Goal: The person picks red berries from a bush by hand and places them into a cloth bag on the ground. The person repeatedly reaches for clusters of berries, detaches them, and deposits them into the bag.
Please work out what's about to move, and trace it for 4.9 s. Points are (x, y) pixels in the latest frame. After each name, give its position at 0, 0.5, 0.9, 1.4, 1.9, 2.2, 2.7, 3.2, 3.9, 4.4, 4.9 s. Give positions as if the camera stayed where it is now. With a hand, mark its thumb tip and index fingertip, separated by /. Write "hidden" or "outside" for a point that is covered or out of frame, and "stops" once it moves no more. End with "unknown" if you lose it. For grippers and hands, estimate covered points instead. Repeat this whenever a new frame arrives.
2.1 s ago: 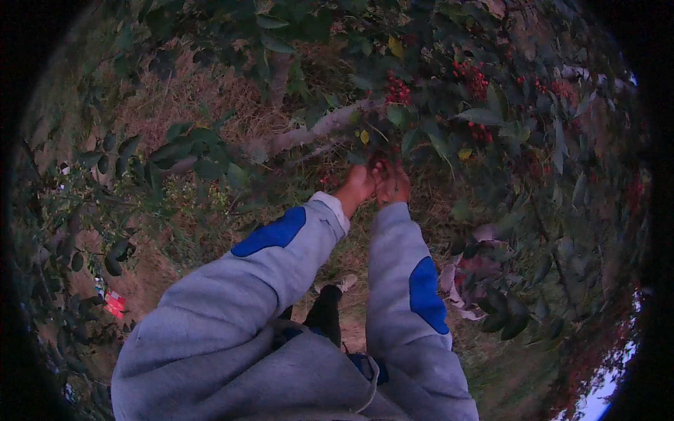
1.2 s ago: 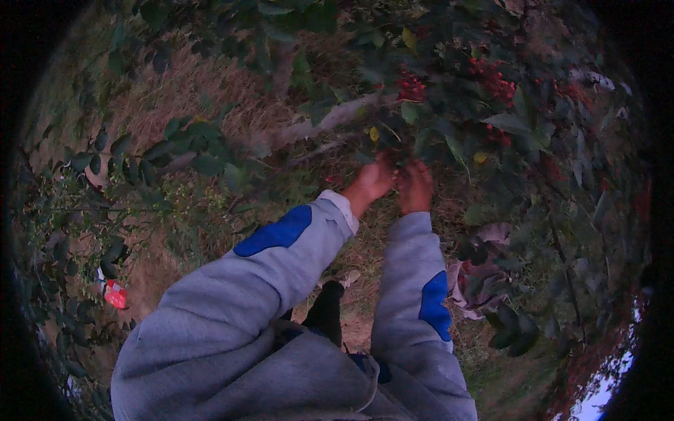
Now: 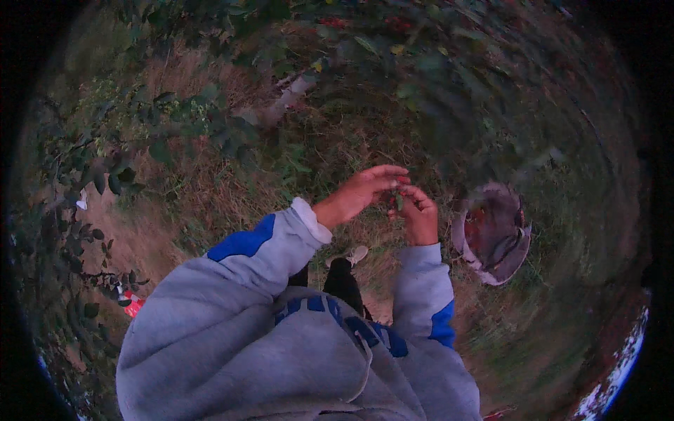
small red berry sprig with leaf: (400, 186) (449, 255) (464, 285) (463, 297) (462, 276) (466, 274) (463, 277) (463, 268) (464, 279) stops
left hand: (396, 180)/(406, 173) (441, 247)/(448, 240) (463, 290)/(469, 276) (464, 301)/(464, 294) (459, 272)/(466, 268) (458, 270)/(467, 264) (459, 271)/(467, 261) (458, 266)/(465, 255) (466, 272)/(472, 265) (469, 282)/(474, 267) (468, 273)/(473, 260)
right hand: (406, 196)/(402, 186) (459, 261)/(452, 249) (478, 290)/(473, 281) (480, 292)/(476, 286) (461, 290)/(470, 280) (461, 287)/(469, 278) (474, 283)/(473, 272) (472, 281)/(475, 272) (478, 282)/(477, 274) (484, 286)/(482, 279) (486, 290)/(486, 282)

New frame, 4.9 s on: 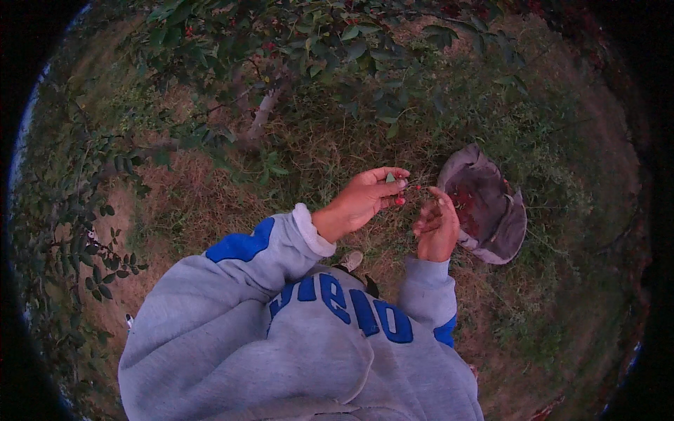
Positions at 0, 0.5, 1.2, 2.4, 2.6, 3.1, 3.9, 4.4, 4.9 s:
small red berry sprig with leaf: (402, 191) (415, 199) (437, 218) hidden hidden hidden hidden hidden hidden
large red berry cluster: hidden hidden hidden (267, 46) (267, 46) (279, 47) (295, 50) (296, 51) (282, 42)
left hand: (400, 182)/(406, 175) (408, 187)/(415, 182) (429, 203)/(436, 203) (286, 113)/(295, 108) (276, 98)/(285, 94) (286, 83)/(295, 79) (292, 69)/(296, 65) stops
right hand: (435, 202)/(432, 195) (427, 205)/(427, 199) (451, 214)/(448, 210) (299, 85)/(299, 82) (277, 45)/(274, 39) (295, 56)/(282, 48) (306, 54)/(312, 51) (308, 55)/(313, 48) (296, 44)/(298, 39)

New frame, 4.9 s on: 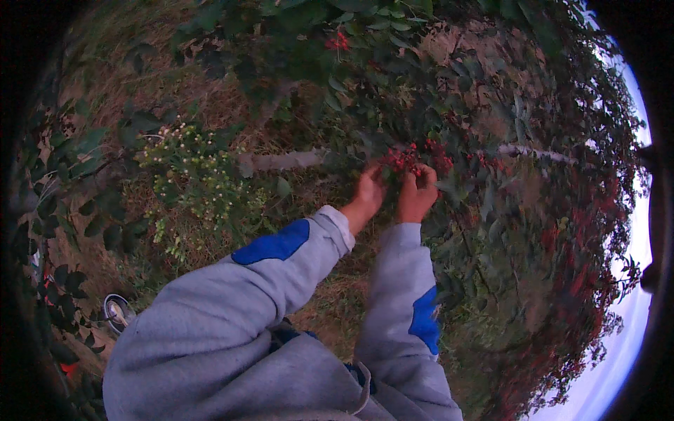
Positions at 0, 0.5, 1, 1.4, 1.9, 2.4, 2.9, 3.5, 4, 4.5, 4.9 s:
large red berry cluster: (402, 159) (412, 252) (422, 329) (423, 371) (425, 394) (423, 395) (422, 395) (421, 394) (425, 389) (425, 381) (424, 380)
left hand: (375, 164)/(381, 158) (372, 220)/(379, 209) (413, 328)/(413, 316) (414, 363)/(414, 358) (417, 383)/(417, 379) (417, 389)/(423, 381) (416, 391)/(422, 382) (414, 388)/(419, 382) (417, 384)/(422, 377) (419, 376)/(421, 370) (417, 372)/(419, 369)
right hand: (409, 171)/(415, 168) (412, 262)/(415, 252) (415, 327)/(419, 321) (419, 369)/(421, 363) (420, 391)/(421, 386) (416, 396)/(422, 388) (419, 390)/(418, 386) (422, 387)/(421, 383) (417, 390)/(416, 384) (413, 389)/(414, 381) (422, 391)/(419, 380)

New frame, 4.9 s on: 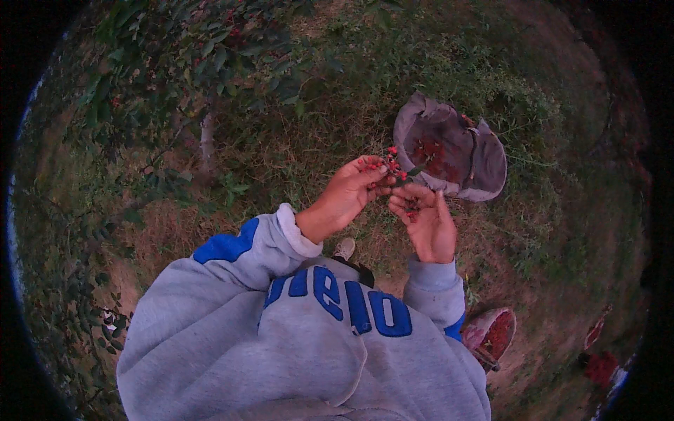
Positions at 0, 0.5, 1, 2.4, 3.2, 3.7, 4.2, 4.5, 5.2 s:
small red berry cluster: hidden hidden hidden hidden hidden (219, 79) (233, 78) (240, 78) (216, 79)
left hand: (378, 168)/(382, 162) (370, 167)/(374, 163) (366, 170)/(379, 170) (352, 170)/(371, 168) (309, 158)/(314, 152) (242, 116)/(248, 107) (247, 99)/(248, 96) (246, 93)/(246, 85) (247, 90)/(250, 84)
right hand: (437, 192)/(410, 180) (402, 221)/(401, 183) (424, 207)/(419, 189) (455, 152)/(434, 141) (396, 137)/(390, 135) (241, 92)/(236, 84) (245, 80)/(237, 76) (247, 74)/(248, 70) (230, 72)/(233, 70)

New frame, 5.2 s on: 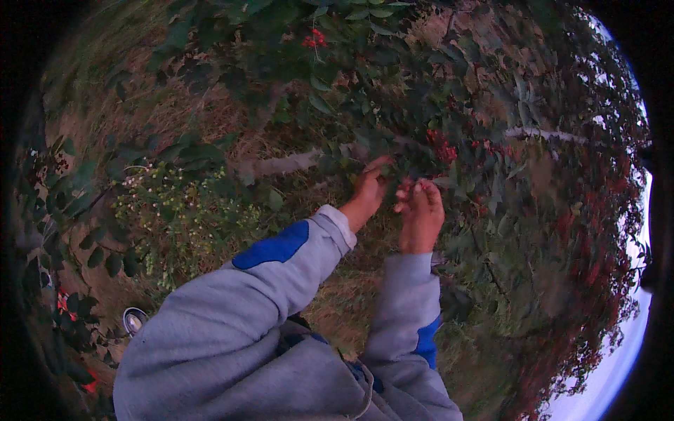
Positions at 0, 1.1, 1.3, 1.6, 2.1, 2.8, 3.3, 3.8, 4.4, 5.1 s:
small red berry cluster: (412, 187) (424, 317) (425, 343) (425, 356) (424, 373) (427, 382) (425, 383) (433, 378) hidden hidden
left hand: (382, 166)/(386, 158) (408, 289)/(413, 285) (410, 292)/(420, 294) (419, 318)/(429, 320) (422, 363)/(426, 354) (424, 369)/(427, 364) (422, 368)/(424, 367) (423, 368)/(426, 364) (427, 352)/(428, 344) (335, 74)/(322, 58)
right hand: (420, 187)/(420, 180) (418, 311)/(425, 301) (431, 337)/(430, 327) (414, 350)/(418, 343) (424, 363)/(422, 361) (429, 373)/(429, 368) (427, 374)/(427, 370) (431, 371)/(430, 368) (452, 332)/(447, 326) (383, 273)/(378, 269)

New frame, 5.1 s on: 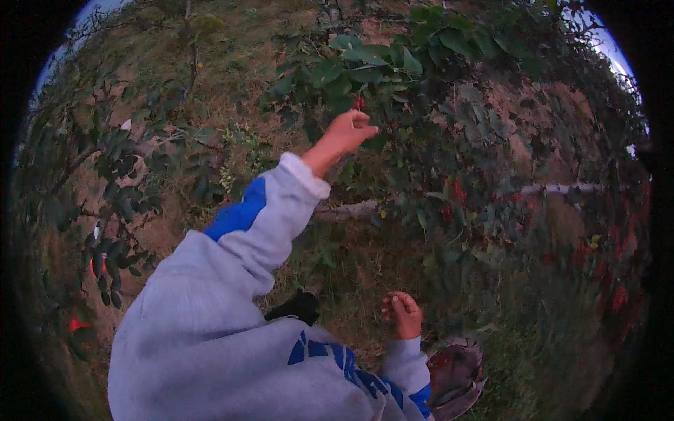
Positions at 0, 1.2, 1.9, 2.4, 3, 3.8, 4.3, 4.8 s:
small bright red berry cluster: (359, 103) hidden (352, 91) (336, 121) (331, 125) (375, 235) hidden hidden
left hand: (371, 129)/(367, 120) (350, 111)/(353, 112) (343, 85)/(349, 84) (325, 111)/(332, 106) (321, 115)/(328, 109) (375, 229)/(384, 219) (400, 341)/(420, 338) (410, 340)/(420, 335)
right hand: (395, 300)/(392, 296) (386, 271)/(382, 269) (398, 154)/(392, 153) (401, 136)/(397, 137) (400, 134)/(398, 135) (383, 217)/(375, 210) (418, 336)/(414, 331) (484, 371)/(483, 363)

